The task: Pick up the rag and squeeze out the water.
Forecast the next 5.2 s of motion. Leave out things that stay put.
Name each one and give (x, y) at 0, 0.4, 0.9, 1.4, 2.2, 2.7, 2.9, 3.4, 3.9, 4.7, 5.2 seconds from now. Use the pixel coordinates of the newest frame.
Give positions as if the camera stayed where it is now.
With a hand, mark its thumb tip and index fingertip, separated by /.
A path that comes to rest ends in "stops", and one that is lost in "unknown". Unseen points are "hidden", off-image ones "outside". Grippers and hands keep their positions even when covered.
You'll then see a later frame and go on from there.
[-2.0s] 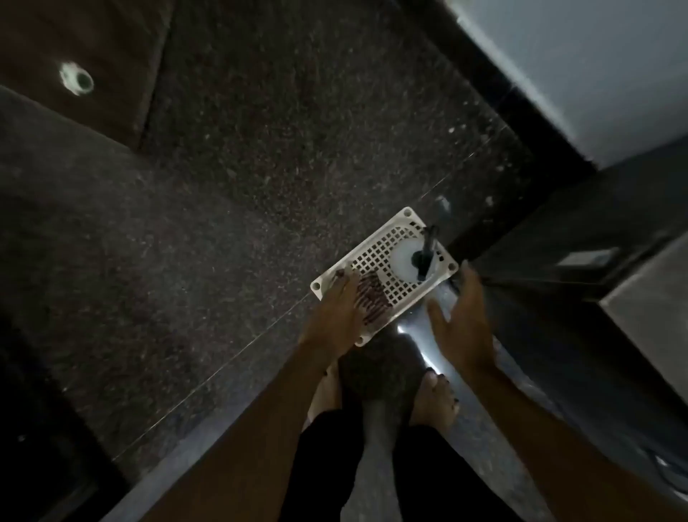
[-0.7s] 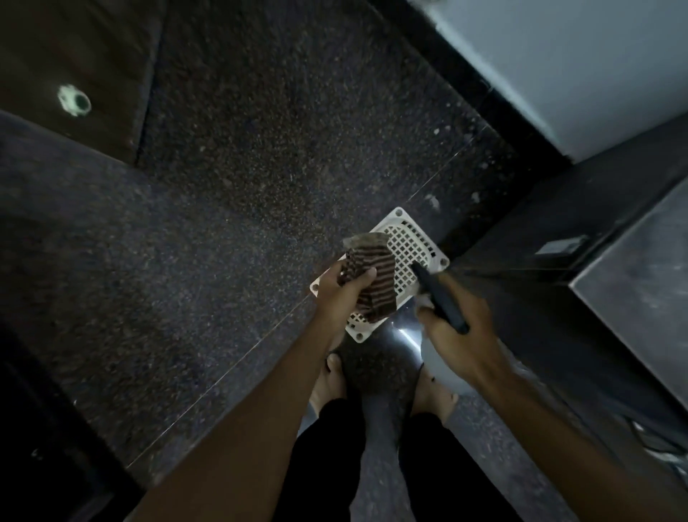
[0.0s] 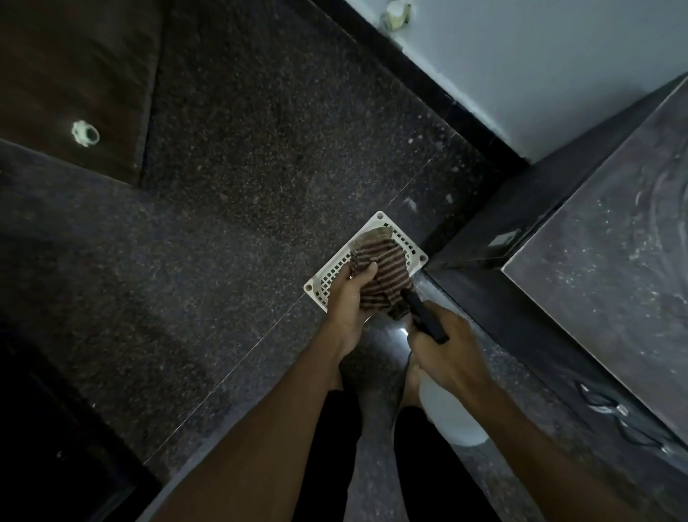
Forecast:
brown striped rag: (383, 271) (394, 273) (390, 270) (387, 264) (378, 254) (382, 259) (387, 263) (386, 261) (382, 253) (326, 249) (322, 250)
white spray bottle with black nozzle: (445, 385) (447, 400) (447, 390) (442, 369) (443, 381) (451, 381) (448, 369) (450, 357) (446, 371) (387, 263) (374, 261)
left hand: (378, 267)/(380, 263) (374, 255)/(390, 261) (369, 248)/(387, 257) (366, 244)/(382, 251) (357, 234)/(373, 243) (362, 238)/(376, 246) (369, 244)/(385, 250) (369, 241)/(383, 248) (364, 235)/(378, 243) (334, 244)/(325, 242) (326, 247)/(319, 241)
right hand: (415, 334)/(414, 334) (415, 339)/(420, 348) (423, 320)/(422, 327) (410, 305)/(415, 315) (401, 335)/(408, 336) (409, 330)/(410, 330) (406, 312)/(412, 322) (406, 304)/(410, 311) (396, 322)/(403, 326) (386, 248)/(398, 239) (365, 266)/(387, 245)

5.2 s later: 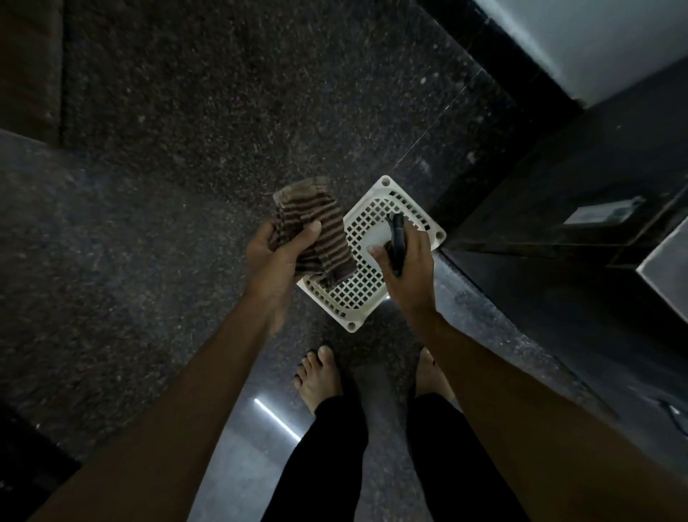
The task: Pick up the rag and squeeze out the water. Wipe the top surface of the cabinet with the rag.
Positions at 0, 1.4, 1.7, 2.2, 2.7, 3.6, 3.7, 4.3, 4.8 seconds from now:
brown striped rag: (315, 231) hidden outside outside outside outside outside outside outside
white spray bottle with black nozzle: (385, 243) (412, 241) stops

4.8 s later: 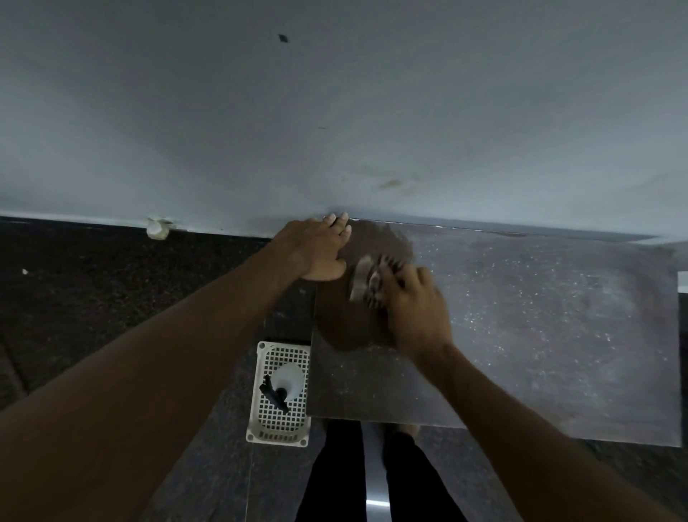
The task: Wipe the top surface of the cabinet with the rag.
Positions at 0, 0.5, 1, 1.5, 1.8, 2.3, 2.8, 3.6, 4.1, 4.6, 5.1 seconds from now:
brown striped rag: (375, 280) (365, 291) (355, 283) (359, 271) (324, 383) (313, 358) (320, 321) (322, 324) (370, 348) (359, 407) (400, 329)
left hand: (343, 255)/(351, 217) (335, 270)/(347, 220) (335, 256)/(346, 221) (328, 257)/(346, 221) (358, 291)/(345, 225) (350, 291)/(344, 226) (350, 297)/(344, 229) (349, 304)/(343, 225) (356, 306)/(343, 224) (369, 325)/(360, 233) (366, 323)/(356, 229)
right hand: (385, 312)/(387, 264) (371, 320)/(373, 271) (358, 306)/(362, 260) (364, 292)/(368, 252) (343, 417)/(330, 369) (325, 395)/(324, 351) (318, 337)/(322, 316) (315, 344)/(317, 323) (381, 367)/(385, 340) (364, 434)/(367, 402) (410, 345)/(415, 319)

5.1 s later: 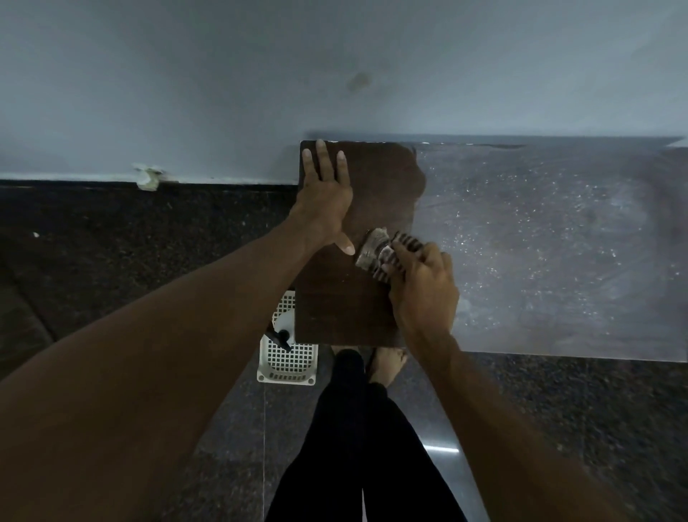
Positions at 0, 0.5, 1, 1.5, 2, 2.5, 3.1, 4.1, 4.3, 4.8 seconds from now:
brown striped rag: (385, 254) (357, 304) (344, 292) (378, 249) (373, 325) (403, 220) (407, 273) (284, 326) (327, 321) (347, 285)
left hand: (351, 252)/(335, 153) (351, 253)/(336, 152) (335, 254)/(336, 149) stops
right hand: (395, 269)/(400, 243) (369, 305)/(371, 283) (354, 312)/(354, 280) (389, 252)/(393, 230) (386, 355)/(384, 315) (414, 230)/(421, 193) (421, 286)/(422, 254) (289, 345)/(289, 325) (342, 338)/(337, 315) (354, 300)/(363, 269)

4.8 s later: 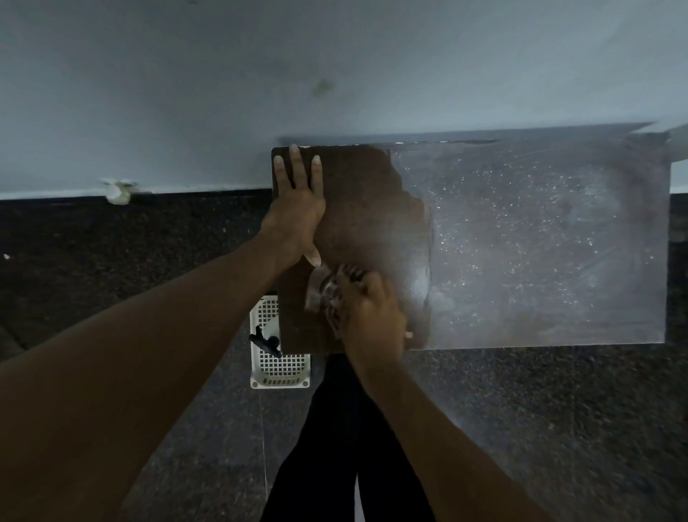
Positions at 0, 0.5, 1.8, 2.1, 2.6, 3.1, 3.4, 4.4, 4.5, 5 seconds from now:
brown striped rag: (329, 293) (369, 308) (395, 172) (388, 264) (384, 159) (394, 168) (431, 157) (360, 169) (342, 179) (436, 158)
left hand: (317, 267)/(313, 157) (317, 268)/(312, 157) (331, 291)/(316, 167) (332, 292)/(315, 166) (328, 294)/(313, 167) (330, 294)/(311, 167) (331, 294)/(310, 167) (330, 296)/(312, 170) (330, 293)/(311, 175) (334, 297)/(312, 166)
right hand: (338, 308)/(344, 276) (381, 317)/(381, 287) (405, 171)/(414, 141) (404, 291)/(402, 250) (397, 159)/(400, 141) (411, 158)/(411, 135) (448, 152)/(453, 140) (368, 174)/(376, 147) (347, 192)/(355, 163) (458, 146)/(459, 138)

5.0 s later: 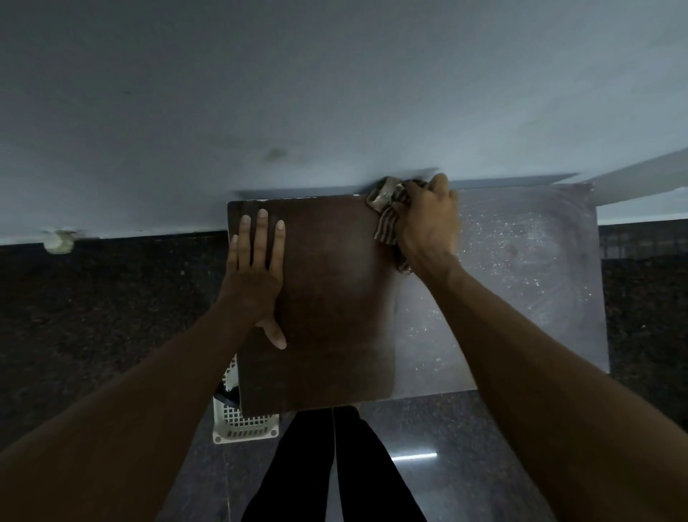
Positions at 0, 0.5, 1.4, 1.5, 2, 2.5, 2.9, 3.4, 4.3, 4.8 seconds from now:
brown striped rag: (391, 209) (328, 276) (376, 312) (383, 273) (389, 340) (391, 275) (393, 343) (397, 358) (323, 394) (449, 371)
left hand: (296, 354)/(270, 220) (294, 353)/(269, 222) (296, 356)/(270, 222) (297, 355)/(269, 222) (295, 358)/(273, 225) (323, 376)/(331, 252) (322, 374)/(326, 249) stops
right hand: (411, 199)/(411, 190) (338, 281)/(337, 250) (390, 326)/(389, 292) (396, 281)/(397, 250) (401, 364)/(403, 326) (405, 277)/(409, 251) (399, 357)/(407, 327) (409, 371)/(415, 340) (338, 416)/(332, 386) (452, 389)/(462, 362)

